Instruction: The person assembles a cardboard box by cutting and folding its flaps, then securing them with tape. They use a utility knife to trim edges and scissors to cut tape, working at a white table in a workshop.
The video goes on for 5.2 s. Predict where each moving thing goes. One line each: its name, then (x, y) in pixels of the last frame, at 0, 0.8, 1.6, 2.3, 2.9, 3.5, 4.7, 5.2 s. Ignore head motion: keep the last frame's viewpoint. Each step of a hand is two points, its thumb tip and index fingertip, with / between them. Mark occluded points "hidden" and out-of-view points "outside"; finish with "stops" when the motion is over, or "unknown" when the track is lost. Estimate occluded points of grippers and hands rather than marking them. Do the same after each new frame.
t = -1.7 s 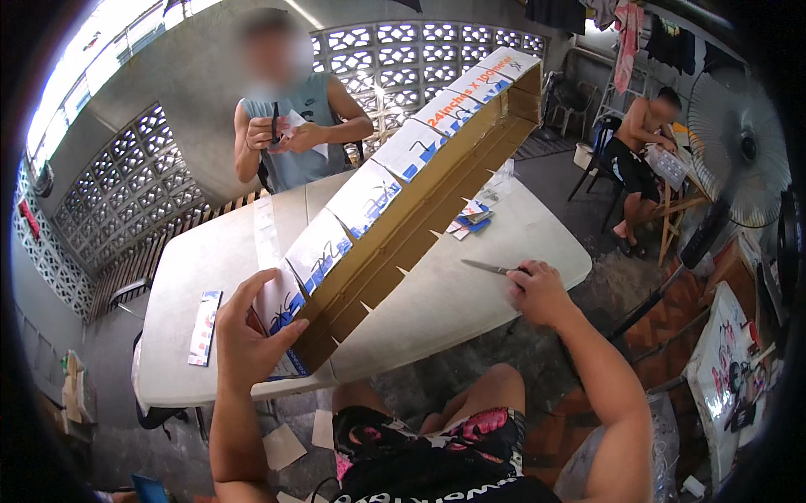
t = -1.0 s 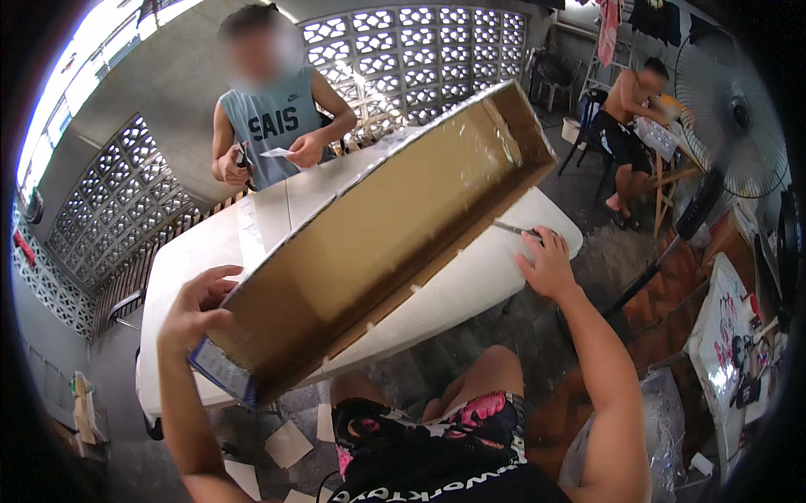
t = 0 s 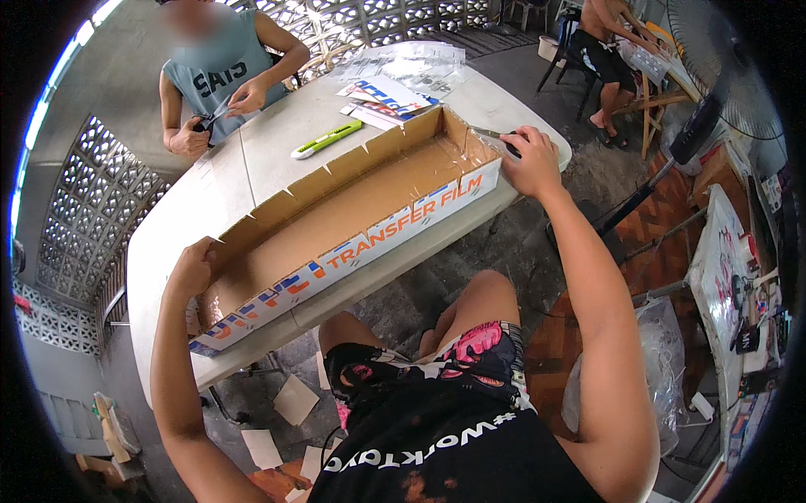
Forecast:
long open cardboard box: (346, 229) (328, 245) (328, 245) (328, 245) (328, 245) (328, 245) (302, 249) (255, 284)
notched cardboard divider strip: (171, 295) (171, 295) (171, 295) (163, 308) (157, 322) (124, 306) (245, 206) (161, 318)
stack of printed cardboard strips: (388, 102) (388, 102) (388, 102) (382, 108) (368, 113) stops
left hand: (209, 254)/(215, 246) (171, 328)/(159, 322) (161, 341)/(159, 341) (182, 337)/(171, 336) (169, 323)/(161, 324) (139, 302)/(140, 288) (194, 321)/(182, 305) (196, 334)/(188, 327)
right hand: (502, 155)/(505, 138) (516, 155)/(531, 130) (544, 116)/(543, 109) (399, 129)/(404, 87) (371, 176)/(361, 154) (331, 276)/(318, 253) (281, 167)/(263, 170) (182, 248)/(177, 256)

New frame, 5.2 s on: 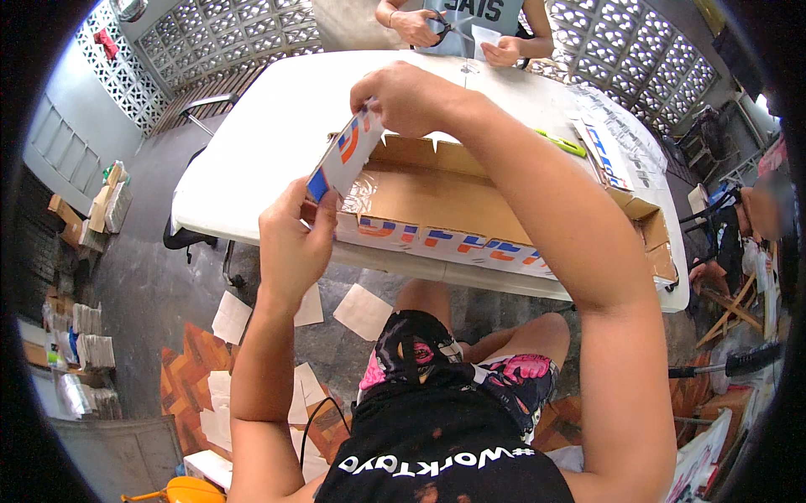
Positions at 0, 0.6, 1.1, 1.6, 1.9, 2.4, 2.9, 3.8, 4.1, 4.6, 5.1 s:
long open cardboard box: (472, 207) (472, 207) (472, 207) (472, 207) (472, 207) (472, 207) (518, 222) (528, 220) (516, 218) (539, 187) (498, 178)
notched cardboard divider strip: (346, 153) (349, 174) (350, 178) (339, 160) (345, 161) (353, 167) (345, 139) (331, 122) (327, 121) (286, 164) (498, 339)
left hand: (334, 198)/(327, 183) (342, 220)/(335, 215) (339, 226)/(331, 239) (315, 205)/(312, 212) (320, 206)/(318, 208) (338, 217)/(331, 198) (342, 182)/(327, 170) (303, 166)/(306, 168) (298, 167)/(304, 169) (268, 216)/(271, 216) (449, 382)/(457, 366)
right hand: (381, 109)/(365, 110) (389, 126)/(367, 116) (358, 122)/(372, 110) (384, 119)/(373, 100) (391, 115)/(387, 96) (485, 218)/(481, 191) (498, 259)/(499, 242) (615, 270)/(617, 273) (605, 268)/(617, 272) (625, 207)/(651, 192) (569, 116)/(581, 99)

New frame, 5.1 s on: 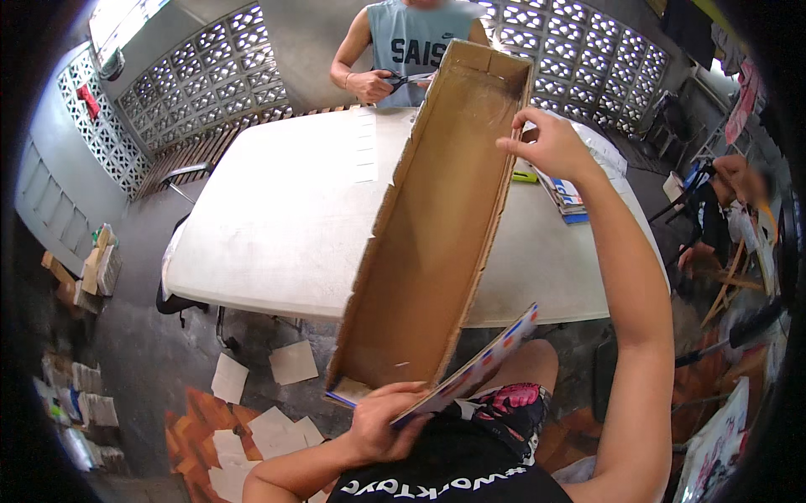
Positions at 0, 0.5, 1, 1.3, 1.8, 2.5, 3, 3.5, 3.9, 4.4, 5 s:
long open cardboard box: (435, 226) (474, 226) (438, 263) stops
notched cardboard divider strip: (469, 371) (309, 256) (271, 225) (297, 222) (318, 218) (330, 228) (334, 228) (336, 231) (338, 235) (337, 241) (338, 248)
left hand: (424, 415)/(428, 400) (278, 339)/(276, 325) (253, 271)/(257, 265) (282, 253)/(282, 253) (307, 256)/(301, 251) (315, 276)/(306, 281) (319, 280)/(310, 284) (321, 282)/(312, 287) (321, 288)/(315, 295) (329, 285)/(319, 295) (332, 290)/(322, 297)
right hand: (506, 148)/(518, 128) (467, 154)/(449, 141) (425, 202)/(397, 192) (400, 200)/(394, 187) (365, 165)/(349, 141) (363, 177)/(348, 169) (366, 180)/(349, 176) (374, 190)/(357, 187) (368, 192)/(361, 192) (331, 170)/(339, 165) (348, 196)/(352, 200)

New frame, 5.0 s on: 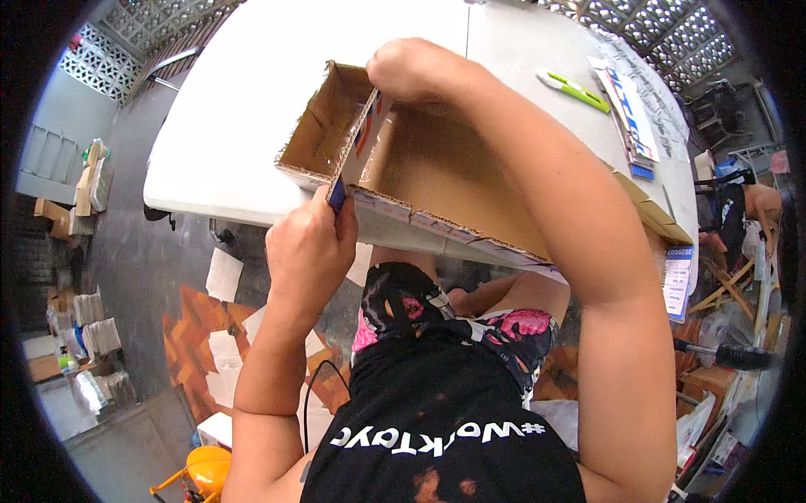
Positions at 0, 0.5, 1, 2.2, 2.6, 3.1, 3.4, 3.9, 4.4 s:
long open cardboard box: (469, 182) (515, 194) (500, 198) (496, 206) (500, 209) (489, 211) stops
notched cardboard divider strip: (360, 145) (369, 136) (311, 72) hidden (240, 170) stops
left hand: (347, 201)/(332, 209) (363, 96)/(348, 101) (334, 15)/(309, 35) (305, 91)/(305, 82) (351, 96)/(360, 101) (338, 98)/(357, 102) (336, 101)/(357, 104) (328, 103)/(351, 103) (344, 89)/(363, 92)
right hand: (377, 74)/(379, 78) (457, 118)/(466, 90) (444, 109)/(437, 99) (463, 139)/(456, 121) (456, 144)/(457, 130) (461, 140)/(456, 125) (469, 144)/(464, 129) (461, 143)/(456, 124) (471, 136)/(471, 96)

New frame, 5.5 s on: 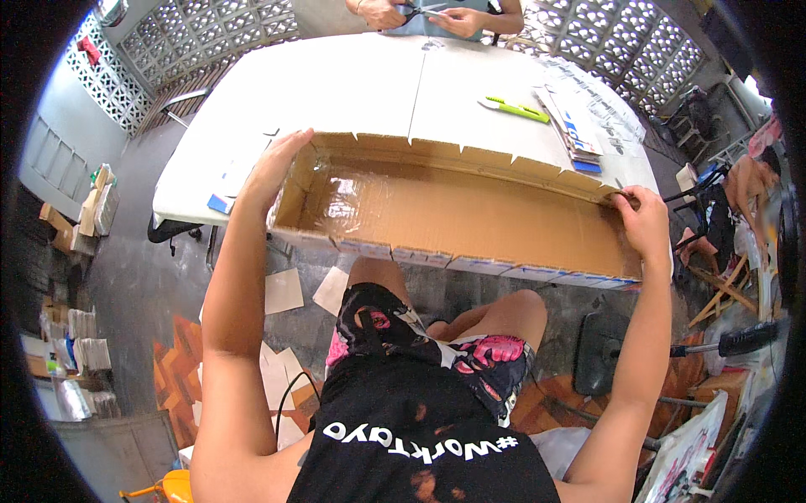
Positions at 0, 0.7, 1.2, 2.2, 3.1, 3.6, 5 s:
long open cardboard box: (463, 211) (468, 202) (455, 208) (340, 195) (359, 163) (387, 165) (372, 162)
green utility knife: (514, 109) (514, 109) (514, 109) (514, 109) (545, 182) (511, 289) (496, 223)
left hand: (308, 132)/(319, 138) (308, 174)/(304, 162) (243, 164)/(236, 136) (372, 83)/(383, 51) (348, 210)/(376, 171) (512, 276)/(497, 271) (455, 199)/(443, 186)
right hand: (618, 204)/(625, 193) (678, 218)/(686, 207) (662, 234)/(671, 223) (493, 257)/(502, 250) (546, 189)/(553, 171) (500, 311)/(513, 287) (502, 276)/(506, 228)

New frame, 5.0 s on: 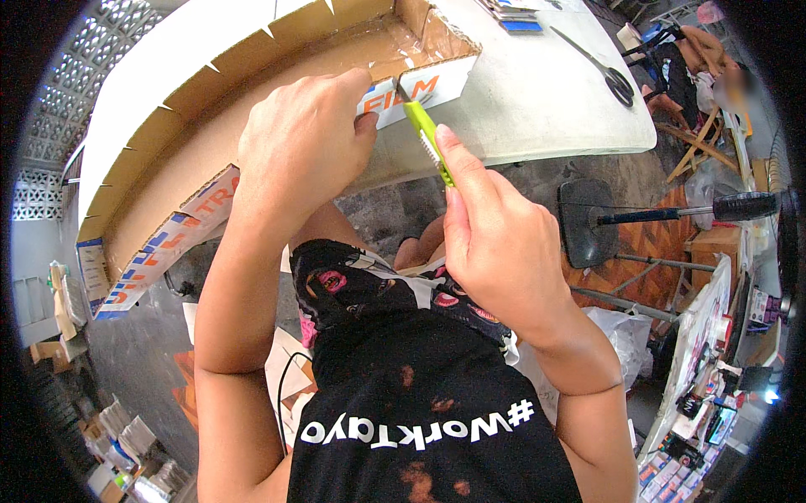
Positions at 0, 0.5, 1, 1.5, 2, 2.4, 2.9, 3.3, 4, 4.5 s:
long open cardboard box: (233, 126) (232, 131) (234, 129) (231, 126) (233, 122) (231, 120) (236, 120) (243, 109) (251, 118) (245, 125)
green utility knife: (428, 136) (432, 139) (420, 134) (419, 141) (419, 140) (416, 135) (409, 127) (413, 127) (432, 146) (582, 121)
left hand: (363, 119)/(342, 109) (363, 117)/(346, 100) (365, 119)/(346, 107) (358, 116)/(341, 102) (361, 117)/(343, 98) (359, 118)/(341, 102) (363, 118)/(339, 106) (379, 110)/(355, 102) (390, 121)/(369, 112) (385, 130)/(374, 106)
right hand: (461, 202)/(446, 137) (463, 210)/(445, 139) (450, 199)/(436, 134) (451, 208)/(437, 145) (451, 209)/(436, 147) (449, 206)/(434, 147) (443, 201)/(428, 138) (448, 213)/(433, 141) (462, 223)/(451, 158) (568, 198)/(588, 107)

